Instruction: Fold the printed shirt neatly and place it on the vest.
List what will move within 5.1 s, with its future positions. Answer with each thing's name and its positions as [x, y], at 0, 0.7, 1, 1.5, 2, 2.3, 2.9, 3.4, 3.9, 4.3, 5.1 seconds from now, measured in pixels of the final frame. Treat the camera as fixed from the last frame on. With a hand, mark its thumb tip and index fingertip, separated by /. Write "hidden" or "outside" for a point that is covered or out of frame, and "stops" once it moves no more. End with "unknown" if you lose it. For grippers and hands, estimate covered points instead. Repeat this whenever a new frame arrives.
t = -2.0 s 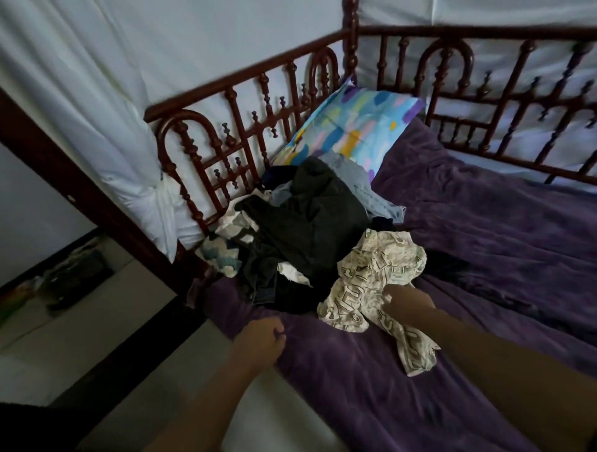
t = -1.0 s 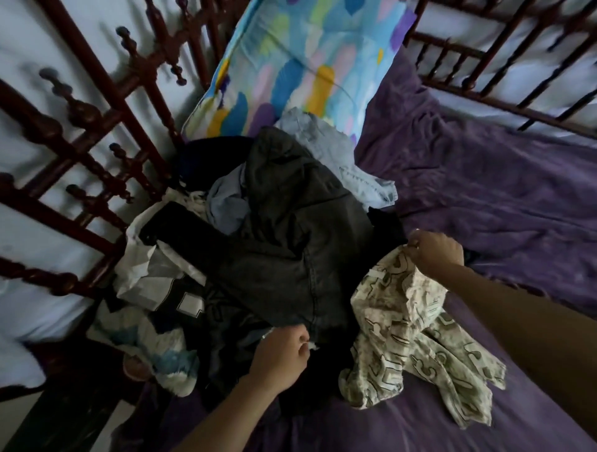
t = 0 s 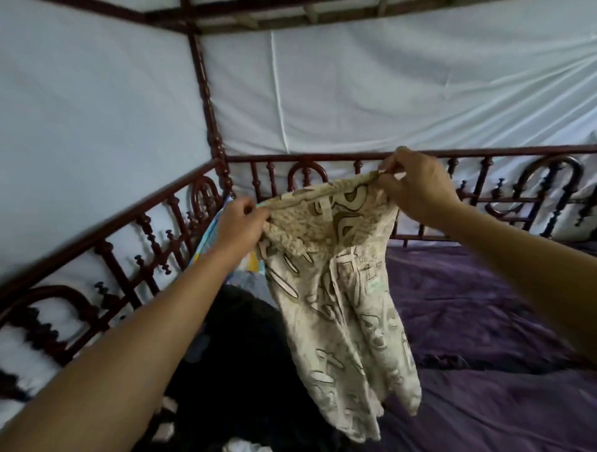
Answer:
beige letter-print shirt: [340, 303] [293, 304] [283, 334] [387, 426] outside outside outside outside outside outside outside
left hand: [266, 208]/[258, 220] [250, 183]/[217, 201] [253, 247]/[253, 231] [397, 308]/[402, 313] [583, 386]/[589, 391] outside [470, 423]/[461, 418] [448, 371]/[450, 376] [475, 446]/[442, 427] [443, 377]/[438, 379] outside
right hand: [379, 176]/[385, 174] [342, 172]/[360, 185] [331, 287]/[346, 255] outside/[523, 449] outside outside [586, 417]/[581, 407] [589, 364]/[592, 368] [590, 446]/[585, 436] outside outside

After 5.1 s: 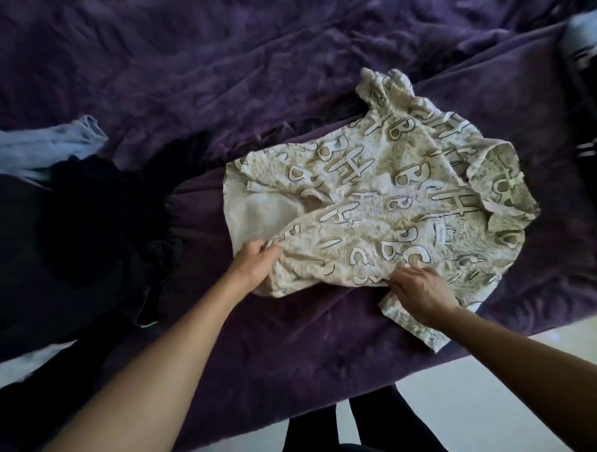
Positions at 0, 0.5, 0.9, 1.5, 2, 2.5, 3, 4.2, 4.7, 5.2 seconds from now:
beige letter-print shirt: [382, 210] [376, 216] [380, 218] [393, 222] [392, 232] [390, 245] [382, 227] [379, 238] [375, 244] [383, 227]
left hand: [282, 249]/[278, 262] [312, 306]/[311, 296] [373, 316]/[374, 290] [325, 305]/[304, 292] [326, 333]/[300, 308] [282, 313]/[270, 298] [262, 252]/[245, 237] [355, 302]/[350, 300] [336, 366]/[335, 357] [280, 281]/[278, 274]
right hand: [390, 284]/[397, 288] [481, 305]/[489, 301] [525, 273]/[528, 268] [435, 305]/[428, 294] [465, 307]/[452, 300] [425, 311]/[427, 313] [368, 258]/[365, 259] [422, 272]/[418, 267] [500, 301]/[518, 303] [509, 196]/[508, 183]

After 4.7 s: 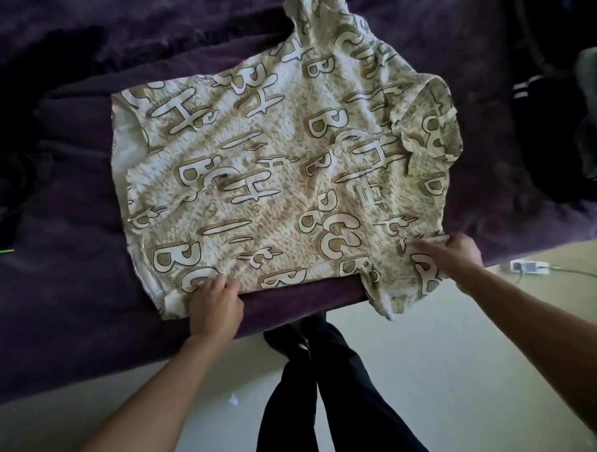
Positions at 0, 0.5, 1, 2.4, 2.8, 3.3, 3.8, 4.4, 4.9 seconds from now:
beige letter-print shirt: [289, 177] [289, 148] [286, 121] [278, 127] [272, 126] [238, 106] [229, 133] [152, 126] [139, 135]
left hand: [231, 307]/[232, 297] [149, 196]/[149, 187] [124, 69]/[116, 61] [247, 64]/[247, 49] [329, 133]/[337, 123] [210, 108]/[215, 107] [252, 167]/[250, 140] [125, 198]/[134, 185] [111, 164]/[101, 144]
right hand: [413, 241]/[433, 247] [420, 108]/[424, 100] outside [397, 102]/[370, 104] [392, 84]/[405, 89] [258, 93]/[277, 85] [312, 87]/[329, 91] [127, 93]/[148, 93] [165, 108]/[150, 85]

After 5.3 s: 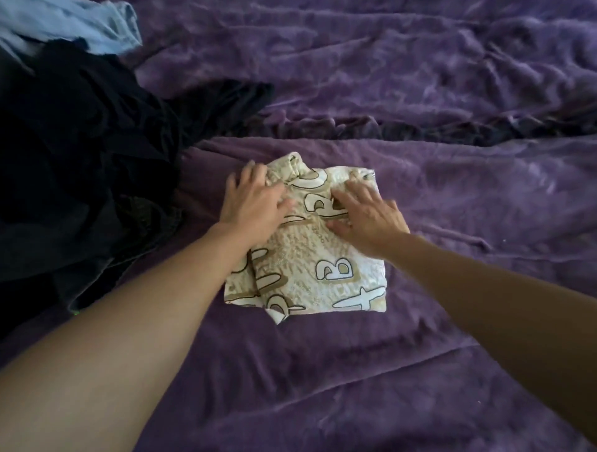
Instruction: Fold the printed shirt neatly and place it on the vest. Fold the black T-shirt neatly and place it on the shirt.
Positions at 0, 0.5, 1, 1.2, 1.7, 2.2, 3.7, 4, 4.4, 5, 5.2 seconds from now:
beige letter-print shirt: [310, 244] [318, 272] outside outside hidden hidden outside outside hidden hidden hidden
left hand: [295, 201]/[283, 182] [302, 237]/[289, 204] [535, 428]/[531, 380] outside unknown
right hand: [328, 220]/[335, 187] [354, 229]/[366, 222] outside outside unknown

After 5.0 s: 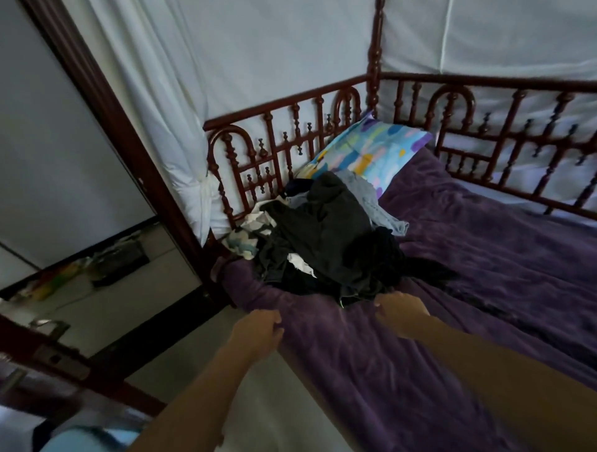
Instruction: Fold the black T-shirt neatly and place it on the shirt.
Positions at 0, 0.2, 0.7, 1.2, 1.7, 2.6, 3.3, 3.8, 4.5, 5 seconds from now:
black T-shirt: [378, 259] [378, 259] [378, 259] [377, 251] [311, 259] [305, 212] [322, 203] [314, 183] [322, 182] [296, 185]
left hand: [282, 323]/[281, 316] [263, 289]/[263, 286] [283, 254]/[285, 253] [295, 239]/[296, 241] [303, 229]/[309, 221] [284, 189]/[285, 186] [303, 216]/[304, 214] [303, 155]/[302, 152] [306, 118]/[307, 123] [277, 147]/[283, 139]
right hand: [377, 310]/[374, 302] [355, 286]/[354, 282] [357, 262]/[361, 261] [364, 240]/[372, 239] [311, 277]/[311, 273] [333, 199]/[341, 199] [352, 172]/[352, 175] [345, 155]/[341, 156] [365, 167]/[368, 170] [324, 144]/[322, 148]

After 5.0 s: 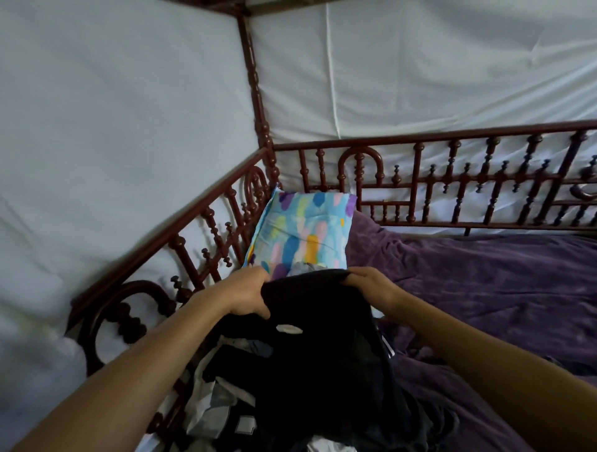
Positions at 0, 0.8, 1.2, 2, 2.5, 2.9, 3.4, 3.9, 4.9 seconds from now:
black T-shirt: [317, 359] [324, 330] [363, 320] [308, 328] [353, 338] [552, 438] outside outside outside
left hand: [267, 318]/[266, 294] [293, 266]/[281, 272] [316, 276]/[319, 286] [280, 199]/[274, 201] [313, 217]/[322, 198] [387, 209]/[394, 203] [583, 271]/[596, 271] outside outside
right hand: [343, 280]/[336, 285] [346, 249]/[338, 248] [392, 240]/[383, 241] [341, 298]/[354, 292] [464, 281]/[469, 260] outside outside outside outside

